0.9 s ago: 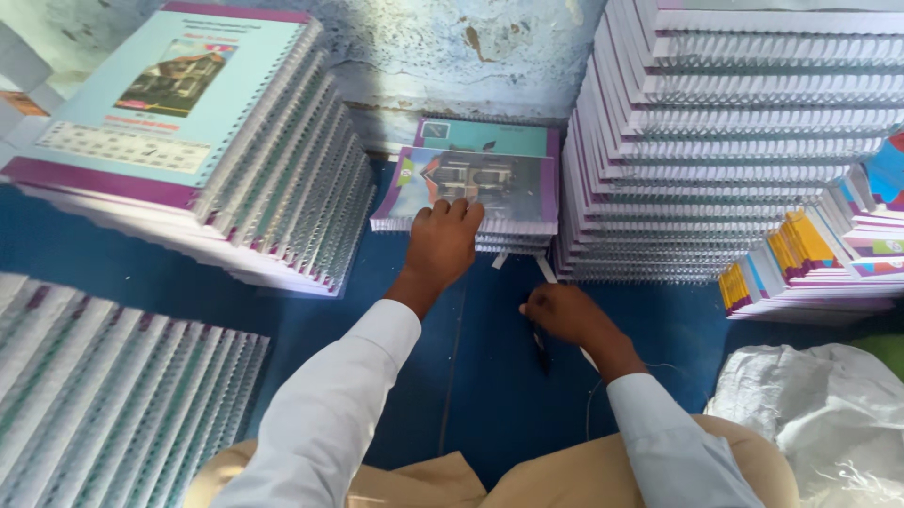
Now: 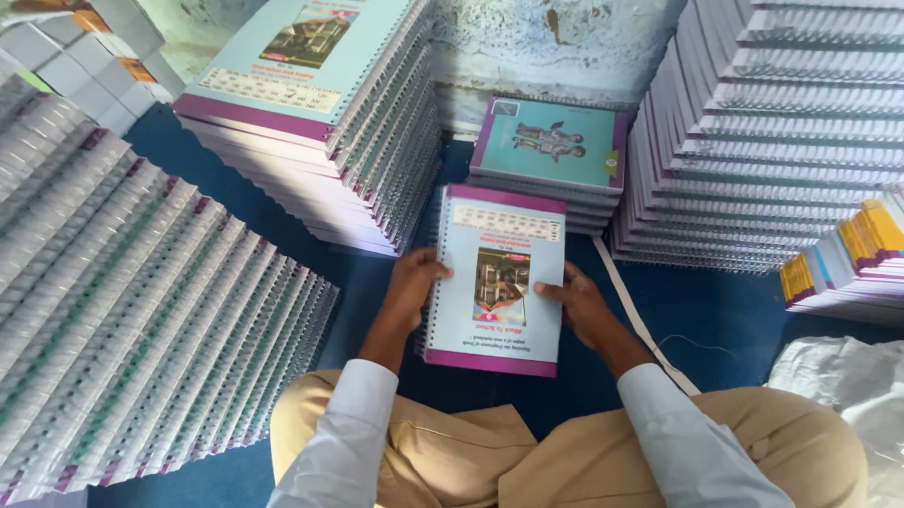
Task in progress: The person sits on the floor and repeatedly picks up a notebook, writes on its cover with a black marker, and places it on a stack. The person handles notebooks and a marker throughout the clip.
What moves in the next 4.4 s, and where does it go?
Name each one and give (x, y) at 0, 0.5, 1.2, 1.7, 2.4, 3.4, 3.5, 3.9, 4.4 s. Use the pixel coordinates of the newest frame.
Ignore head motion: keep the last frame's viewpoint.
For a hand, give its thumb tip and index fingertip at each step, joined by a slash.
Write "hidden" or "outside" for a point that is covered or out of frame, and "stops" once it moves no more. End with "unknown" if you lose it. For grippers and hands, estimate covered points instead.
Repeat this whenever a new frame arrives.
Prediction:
light blue spiral notebook with purple bands: (497, 279) (499, 303) stops
black marker: (587, 294) (583, 284) (585, 286) (591, 282) (534, 280) (507, 253) stops
left hand: (447, 273)/(450, 262) (455, 303)/(455, 297) (453, 304)/(445, 294) (454, 315)/(427, 291) (457, 321)/(457, 288) stops
right hand: (537, 288)/(544, 261) (530, 300)/(539, 278) (570, 298)/(593, 298) (579, 300)/(590, 314) (516, 279)/(510, 271) (487, 255)/(485, 253) stops

